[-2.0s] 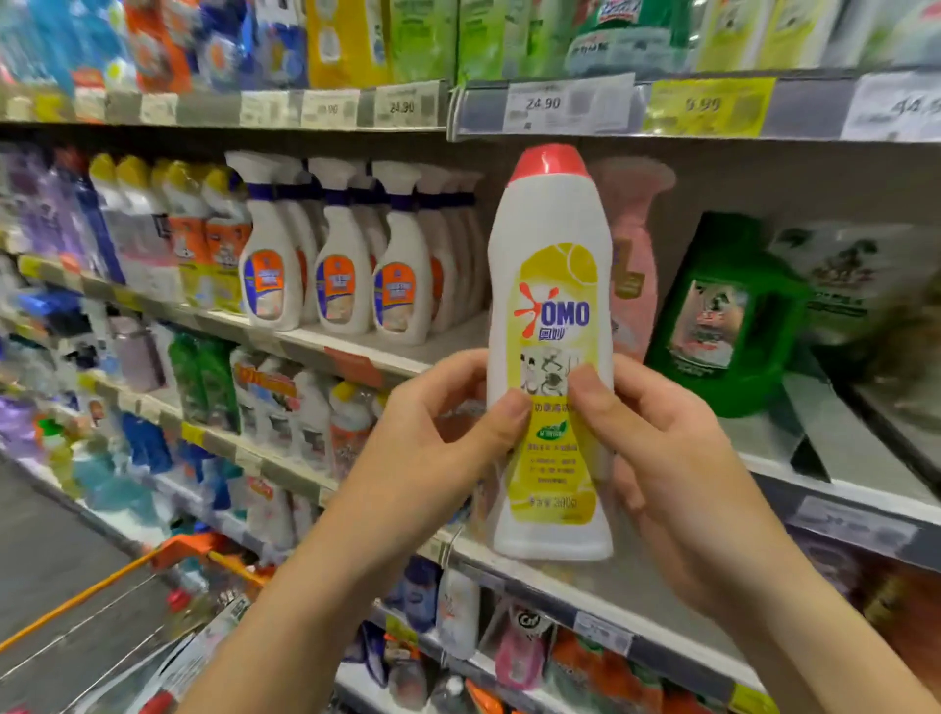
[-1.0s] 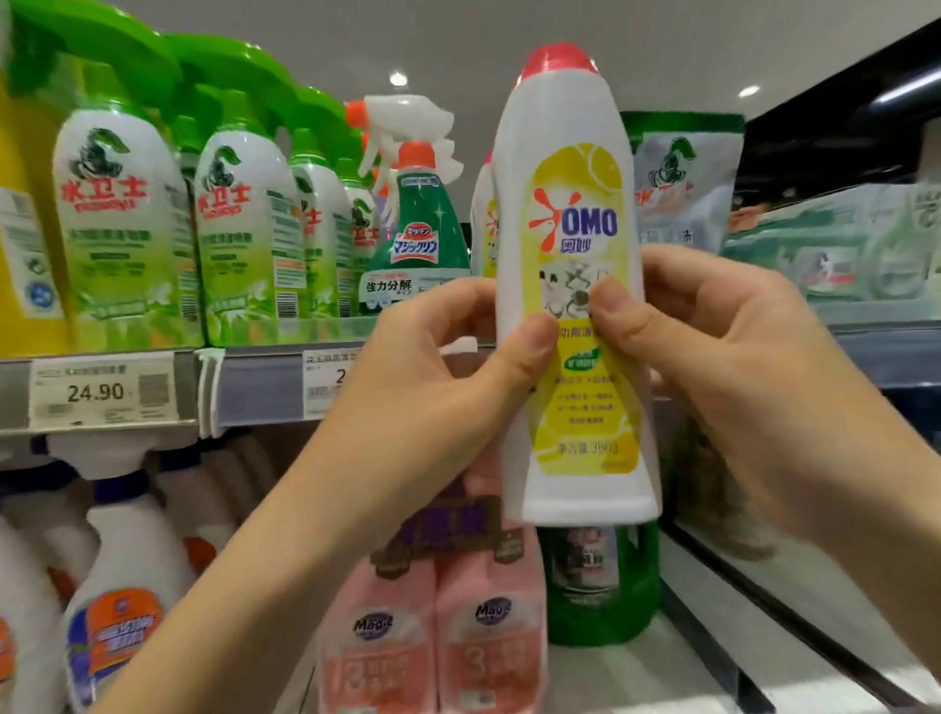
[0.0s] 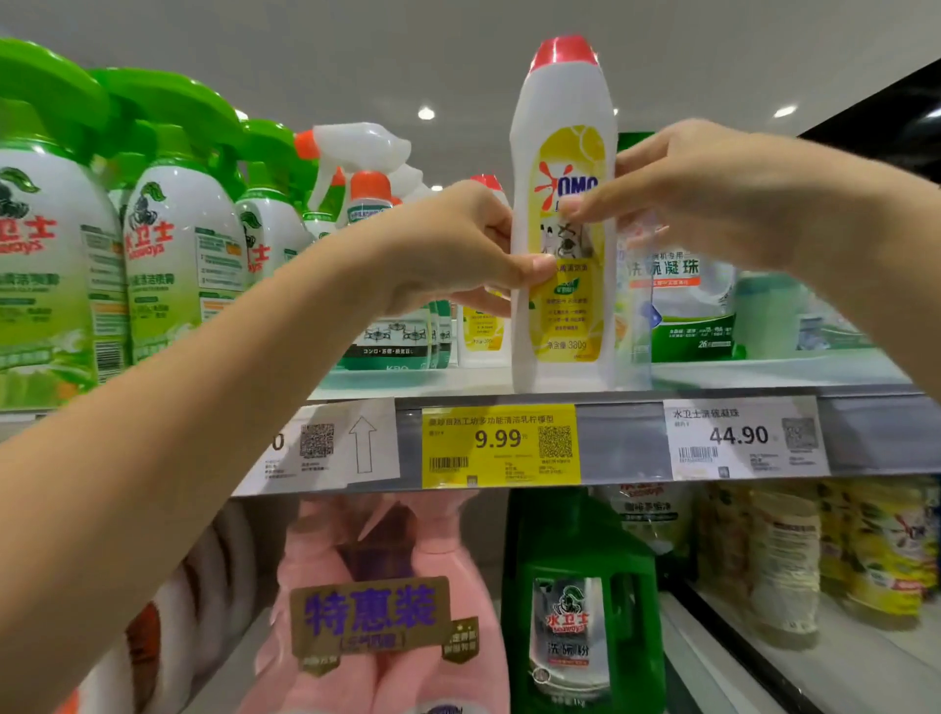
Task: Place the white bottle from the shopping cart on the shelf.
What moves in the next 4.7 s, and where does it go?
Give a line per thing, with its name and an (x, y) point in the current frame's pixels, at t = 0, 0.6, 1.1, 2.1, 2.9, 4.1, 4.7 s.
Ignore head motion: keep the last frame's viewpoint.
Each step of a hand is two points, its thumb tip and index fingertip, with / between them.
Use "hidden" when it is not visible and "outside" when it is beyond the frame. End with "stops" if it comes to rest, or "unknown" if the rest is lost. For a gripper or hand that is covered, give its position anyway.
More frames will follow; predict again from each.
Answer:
white OMO bottle with red cap: (565, 221) (556, 252) (549, 268) (566, 270) stops
left hand: (556, 270)/(555, 263) (552, 287)/(538, 275) (539, 295)/(531, 293) (564, 240)/(540, 251) outside unknown
right hand: (557, 220)/(548, 223) (556, 251)/(556, 245) (549, 261)/(559, 259) (595, 209)/(601, 222) outside unknown

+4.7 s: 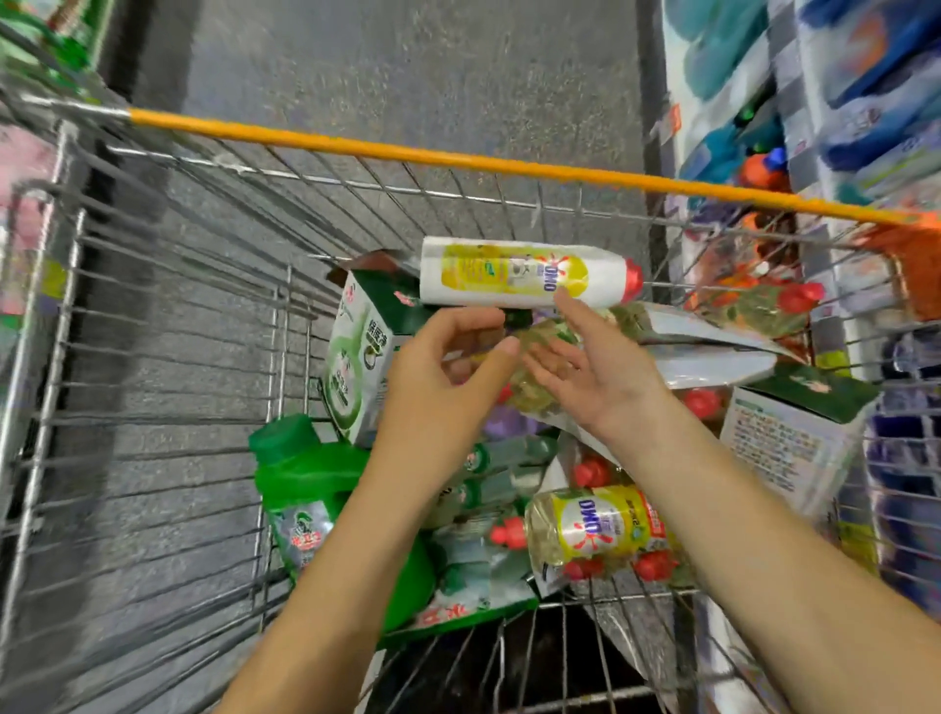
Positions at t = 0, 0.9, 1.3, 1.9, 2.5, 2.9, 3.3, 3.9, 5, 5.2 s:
white OMO bottle with red cap: (526, 274) (598, 401) outside hidden hidden hidden hidden hidden hidden hidden
left hand: (510, 343)/(508, 319) (532, 386)/(533, 340) (674, 656)/(717, 606) unknown
right hand: (544, 294)/(541, 308) (608, 382)/(598, 375) (723, 658)/(719, 593) unknown

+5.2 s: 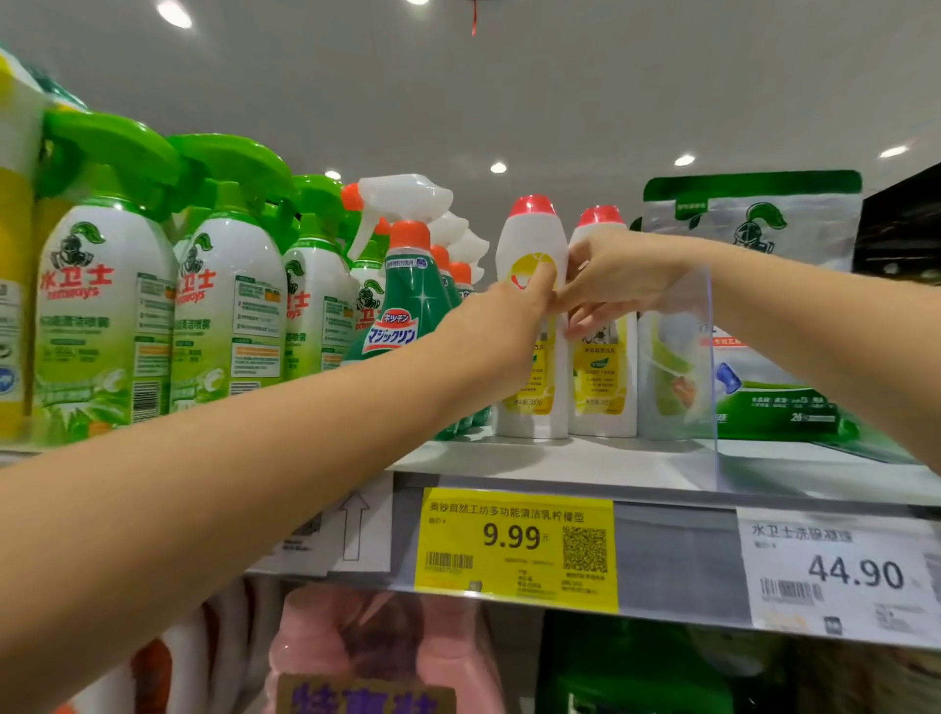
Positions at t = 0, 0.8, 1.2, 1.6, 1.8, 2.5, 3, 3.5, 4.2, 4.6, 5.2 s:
white OMO bottle with red cap: (603, 327) (603, 327) (602, 321) (604, 318) (609, 313) (621, 287) (622, 285) (624, 285) (622, 286) (624, 286) (596, 435)
white OMO bottle with red cap: (532, 319) (531, 318) (530, 319) (537, 317) (539, 309) (504, 292) stops
green spray bottle with white trigger: (403, 312) (403, 312) (403, 312) (403, 312) (403, 312) (403, 312) (403, 312) (403, 312) (374, 308) (349, 304) (212, 416)
left hand: (517, 359)/(544, 287) (549, 383)/(530, 380) (545, 344)/(507, 277) (558, 326)/(543, 318) (560, 324)/(549, 312) (510, 307)/(520, 293) (499, 307)/(518, 314) (407, 311)/(374, 278) (437, 304)/(422, 302) (415, 290)/(401, 293) outside
right hand: (532, 309)/(535, 301) (535, 300)/(566, 274) (585, 270)/(612, 271) (586, 262)/(599, 280) (586, 254)/(597, 267) (604, 189)/(599, 224) (614, 183)/(602, 228) (671, 198)/(624, 250) (642, 229)/(612, 243) (636, 233)/(606, 241) unknown

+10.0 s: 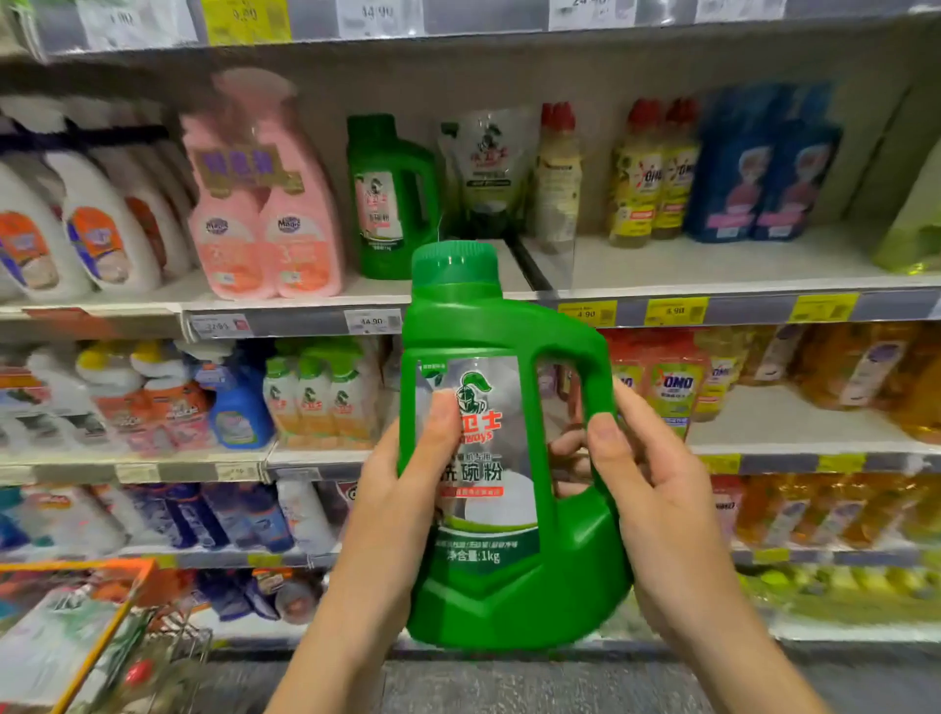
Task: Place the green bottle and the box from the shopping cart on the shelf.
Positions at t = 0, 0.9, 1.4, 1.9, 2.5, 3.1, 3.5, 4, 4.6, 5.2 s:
green jug with handle: (507, 453) (364, 198) (387, 199) (385, 207) (388, 214) (379, 217) stops
left hand: (456, 392)/(477, 395) (326, 170)/(353, 188) (364, 188)/(363, 188) (380, 232)/(334, 175) (392, 258)/(338, 178) (264, 301)/(272, 296) outside outside outside outside
right hand: (591, 414)/(573, 365) (401, 172)/(395, 154) (417, 185)/(410, 164) (379, 222)/(403, 147) (381, 234)/(399, 140) (307, 279)/(301, 281) (31, 434)/(24, 439) outside outside outside

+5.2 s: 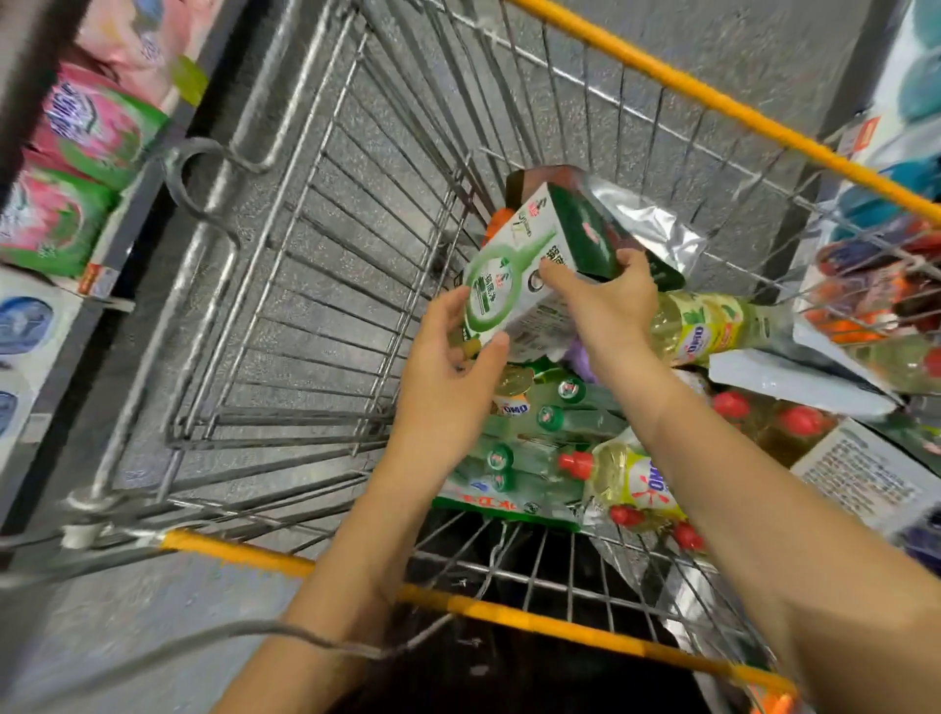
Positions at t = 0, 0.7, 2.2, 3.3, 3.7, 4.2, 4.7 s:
white and green cleaner box: (537, 272) (649, 263) outside hidden hidden hidden hidden
left hand: (504, 329)/(488, 282) (722, 399)/(680, 363) unknown
right hand: (536, 253)/(601, 248) (824, 554)/(837, 431) unknown

